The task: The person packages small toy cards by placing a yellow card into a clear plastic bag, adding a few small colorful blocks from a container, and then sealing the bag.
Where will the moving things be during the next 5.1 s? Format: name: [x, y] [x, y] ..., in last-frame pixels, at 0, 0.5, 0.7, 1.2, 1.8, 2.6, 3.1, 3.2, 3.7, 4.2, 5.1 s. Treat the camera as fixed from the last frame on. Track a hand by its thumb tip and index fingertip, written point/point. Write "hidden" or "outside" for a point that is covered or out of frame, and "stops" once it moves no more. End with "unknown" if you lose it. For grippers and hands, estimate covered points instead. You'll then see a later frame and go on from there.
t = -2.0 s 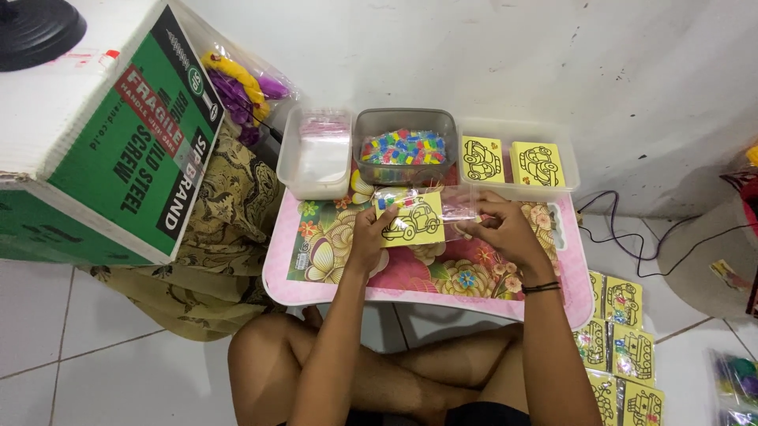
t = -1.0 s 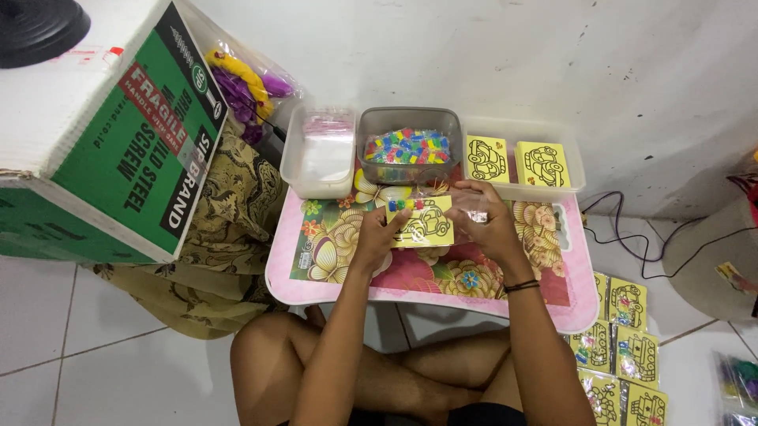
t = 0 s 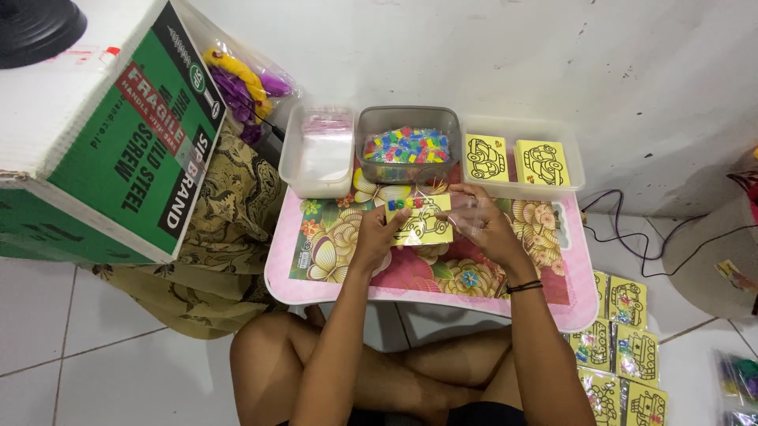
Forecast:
clear bag with yellow car card and colorful blocks: [422, 220] [421, 219] [421, 219] [419, 216] [451, 223] [445, 221] [442, 223] [441, 222] [449, 225] [447, 253] [441, 251]
left hand: [406, 210]/[405, 220] [406, 209]/[405, 218] [407, 210]/[405, 219] [400, 206]/[402, 216] [421, 218]/[425, 212] [434, 242]/[424, 213] [443, 233]/[418, 207] [449, 232]/[417, 204] [433, 218]/[433, 209] [428, 221]/[429, 219] [416, 217]/[421, 216]
right hand: [449, 219]/[437, 215] [451, 221]/[439, 206] [450, 219]/[437, 207] [527, 205]/[486, 192] [466, 212]/[510, 171] [465, 228]/[493, 179] [462, 230]/[483, 182] [463, 231]/[482, 182] [469, 232]/[490, 182] [467, 240]/[460, 219] [459, 228]/[462, 229]

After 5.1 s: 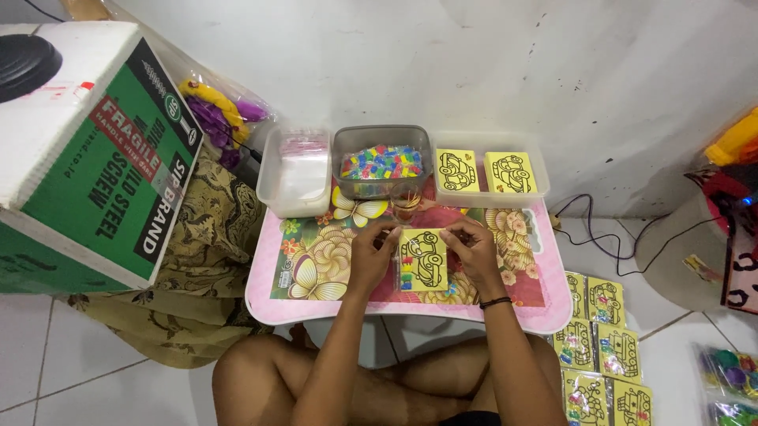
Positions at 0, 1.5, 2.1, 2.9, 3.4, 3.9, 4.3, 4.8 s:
left hand: [396, 227]/[401, 226] [396, 230]/[402, 237] [409, 236]/[406, 232] [402, 232]/[404, 238] [412, 242]/[406, 242] [406, 235]/[403, 242] [404, 235]/[402, 241] [401, 230]/[402, 238]
right hand: [438, 236]/[440, 237] [447, 227]/[447, 230] [450, 224]/[449, 226] [449, 224]/[450, 227] [450, 224]/[448, 226] [443, 235]/[444, 223] [441, 235]/[442, 222] [447, 233]/[445, 218]

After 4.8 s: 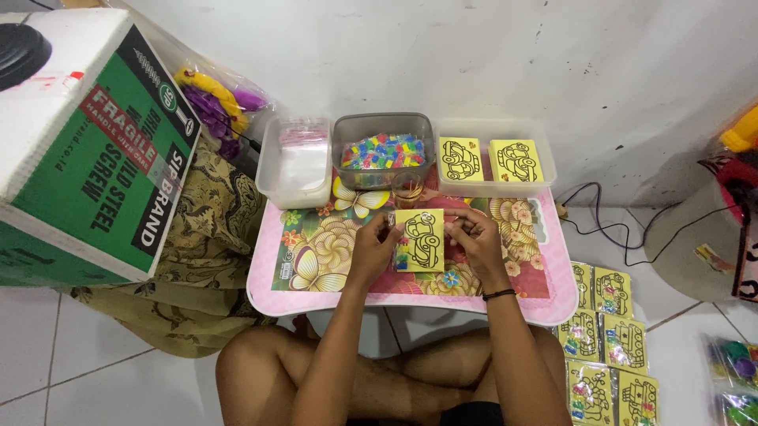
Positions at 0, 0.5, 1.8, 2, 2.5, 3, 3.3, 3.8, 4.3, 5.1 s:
clear bag with yellow car card and colorful blocks: [418, 240] [424, 245] [424, 232] [425, 232] [430, 233] [474, 235] [519, 250] [640, 277] [680, 337] [656, 404]
right hand: [448, 227]/[446, 211] [445, 226]/[445, 225] [446, 221]/[448, 215] [447, 220]/[448, 214] [450, 217]/[454, 212] [495, 223]/[497, 218] [532, 239]/[536, 231] [665, 274]/[661, 270] [709, 335]/[704, 331] [681, 402]/[678, 401]

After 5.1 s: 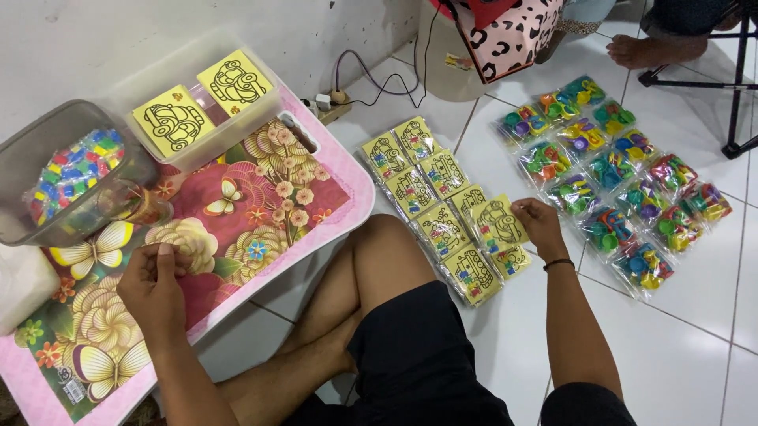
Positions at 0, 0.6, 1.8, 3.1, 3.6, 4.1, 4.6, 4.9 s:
clear bag with yellow car card and colorful blocks: [497, 225] [506, 250] [500, 246] [502, 302] hidden hidden hidden hidden
left hand: [166, 247]/[174, 251] [167, 246]/[174, 250] [172, 243]/[178, 247] [172, 252]/[186, 255] [96, 264]/[140, 264] outside [9, 273]/[18, 273] [11, 271]/[15, 274]
right hand: [513, 208]/[511, 208] [518, 235]/[520, 226] [504, 244]/[505, 243] [202, 219]/[237, 221] [198, 217]/[236, 222] [195, 215]/[230, 224] [196, 213]/[228, 211] [201, 211]/[234, 214]

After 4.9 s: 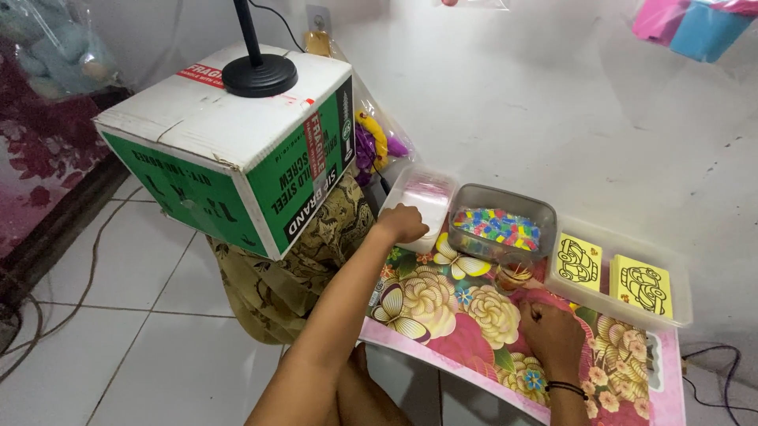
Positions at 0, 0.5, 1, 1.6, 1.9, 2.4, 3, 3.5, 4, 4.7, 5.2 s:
empty clear plastic bag: [423, 207] [425, 205] [545, 305] [529, 323] [529, 319] [526, 312] [524, 311] [528, 315] [526, 314] [523, 314] [519, 313]
left hand: [422, 228]/[413, 227] [428, 208]/[433, 191] [511, 314]/[517, 312] [515, 330]/[508, 293] [515, 320]/[508, 325] [495, 305]/[485, 316] [498, 304]/[487, 309] [503, 312]/[487, 322] [501, 304]/[483, 320] stops
right hand: [528, 306]/[537, 328] [534, 302]/[540, 330] [604, 322]/[564, 322] [578, 317]/[571, 322] [572, 312]/[565, 316] [567, 315]/[568, 315] [570, 314]/[565, 319] [577, 319]/[547, 308] [574, 318]/[547, 305] [577, 316]/[535, 300] [575, 325]/[531, 325]

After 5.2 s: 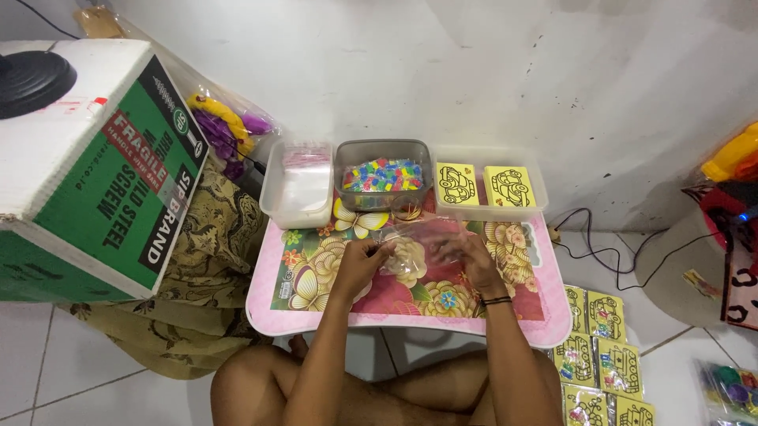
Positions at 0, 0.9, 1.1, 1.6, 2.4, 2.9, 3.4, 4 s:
yellow card with car drawing: [509, 187] [509, 187] [509, 187] [515, 177] [486, 206] [464, 235] [484, 228] [481, 232]
left hand: [398, 243]/[386, 267] [384, 233]/[388, 251] [381, 234]/[387, 247] [380, 231]/[387, 245] [385, 229]/[380, 250] [381, 233]/[383, 250] [386, 236]/[388, 252] [388, 237]/[389, 251]
right hand: [462, 236]/[430, 251] [509, 189]/[508, 190] [507, 197]/[511, 194] [487, 175]/[503, 187] [509, 204]/[496, 191] [465, 240]/[480, 203] [499, 226]/[515, 209] [499, 226]/[509, 212]

